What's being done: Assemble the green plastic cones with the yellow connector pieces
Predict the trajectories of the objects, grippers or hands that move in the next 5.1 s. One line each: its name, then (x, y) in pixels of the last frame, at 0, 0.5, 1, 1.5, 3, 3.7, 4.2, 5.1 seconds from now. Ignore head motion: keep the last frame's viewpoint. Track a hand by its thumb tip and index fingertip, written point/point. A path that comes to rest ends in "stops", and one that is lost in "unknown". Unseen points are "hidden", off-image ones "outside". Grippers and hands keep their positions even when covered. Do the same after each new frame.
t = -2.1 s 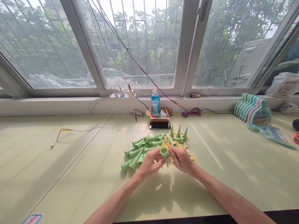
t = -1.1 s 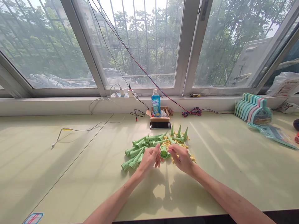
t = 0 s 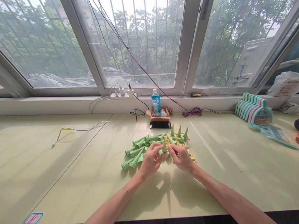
green plastic cone: (164, 147) (166, 152) (167, 156) (165, 150) (164, 147) (164, 146) (165, 145) (162, 145)
left hand: (167, 153)/(168, 151) (164, 147)/(166, 162) (166, 150)/(165, 162) (168, 156)/(166, 154) (167, 152)/(165, 157) (167, 154)/(168, 151) (167, 150)/(169, 156) (166, 151)/(166, 154)
right hand: (169, 147)/(174, 156) (171, 147)/(172, 155) (170, 148)/(174, 156) (170, 146)/(176, 156) (169, 149)/(174, 157) (168, 148)/(174, 157) (163, 154)/(172, 160) (162, 157)/(168, 165)

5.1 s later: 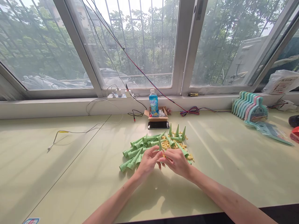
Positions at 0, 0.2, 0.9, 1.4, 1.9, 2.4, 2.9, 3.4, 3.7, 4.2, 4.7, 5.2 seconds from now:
green plastic cone: (160, 146) (160, 145) (161, 145) (161, 146) (159, 145) (167, 155) (164, 156) hidden hidden hidden hidden (164, 158)
left hand: (164, 152)/(164, 154) (164, 151)/(165, 154) (164, 151)/(166, 154) (164, 151)/(164, 158) (163, 149)/(163, 154) (169, 160)/(164, 163) (169, 162)/(163, 163) (166, 157)/(160, 163) (168, 160)/(161, 168) (168, 163)/(162, 170) (164, 157)/(161, 163) (168, 160)/(165, 151)
right hand: (160, 158)/(167, 165) (161, 158)/(167, 164) (160, 159)/(166, 163) (159, 160)/(167, 164) (163, 157)/(171, 160) (176, 136)/(177, 142) (175, 142)/(175, 145) (174, 146)/(177, 148) (175, 146)/(176, 147) (176, 147)/(177, 151) (173, 144)/(174, 147) (168, 145)/(168, 147)

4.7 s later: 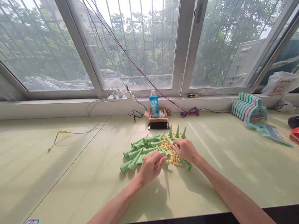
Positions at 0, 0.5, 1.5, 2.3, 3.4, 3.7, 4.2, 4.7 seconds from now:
green plastic cone: hidden (164, 159) (163, 155) (161, 156) (155, 146) (152, 142) stops
left hand: (164, 158)/(162, 164) (168, 161)/(165, 152) (168, 158)/(169, 151) (166, 155)/(166, 149) (161, 147)/(161, 148) (157, 144)/(159, 145) stops
right hand: (174, 145)/(174, 148) (168, 146)/(168, 148) (167, 147)/(169, 148) (169, 145)/(166, 147) (170, 144)/(168, 145) (169, 147)/(167, 150) (168, 153)/(165, 154) (169, 152)/(166, 154)

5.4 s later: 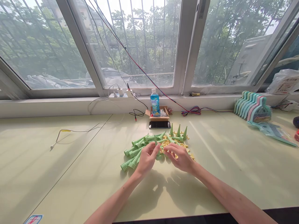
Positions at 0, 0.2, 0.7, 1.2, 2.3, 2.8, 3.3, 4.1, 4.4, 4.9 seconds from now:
green plastic cone: (156, 141) (156, 141) (156, 143) (158, 145) (158, 145) (158, 144) (158, 145) (158, 148) stops
right hand: (167, 152)/(164, 154) (166, 152)/(163, 153) (165, 152)/(165, 154) (166, 151)/(171, 159) (165, 151)/(170, 159) (166, 153)/(167, 157) (165, 152)/(168, 158) (166, 151)/(173, 158) (166, 151)/(169, 157) (166, 151)/(167, 156)

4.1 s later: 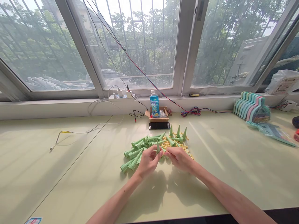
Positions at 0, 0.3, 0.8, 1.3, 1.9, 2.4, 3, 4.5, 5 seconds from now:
right hand: (166, 152)/(173, 159) (166, 152)/(169, 158) (166, 152)/(167, 157) (165, 152)/(166, 156) (165, 153)/(168, 158) (165, 152)/(171, 159) (165, 153)/(166, 157) (166, 152)/(166, 157) (167, 153)/(170, 159)

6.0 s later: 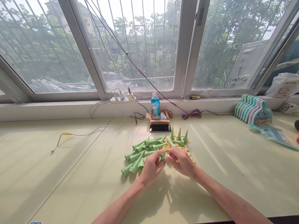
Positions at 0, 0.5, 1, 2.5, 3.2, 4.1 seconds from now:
green plastic cone: (164, 157) (164, 160) (168, 156) (163, 136) (162, 134) (162, 134)
left hand: (166, 159)/(165, 158) (167, 162)/(168, 158) (169, 161)/(169, 153) (169, 163)/(165, 172) (169, 162)/(164, 172) (161, 155)/(164, 168)
right hand: (168, 156)/(167, 156) (168, 157)/(168, 162) (172, 149)/(173, 154) (162, 130)/(164, 134) (160, 142)/(164, 143) (161, 143)/(167, 149)

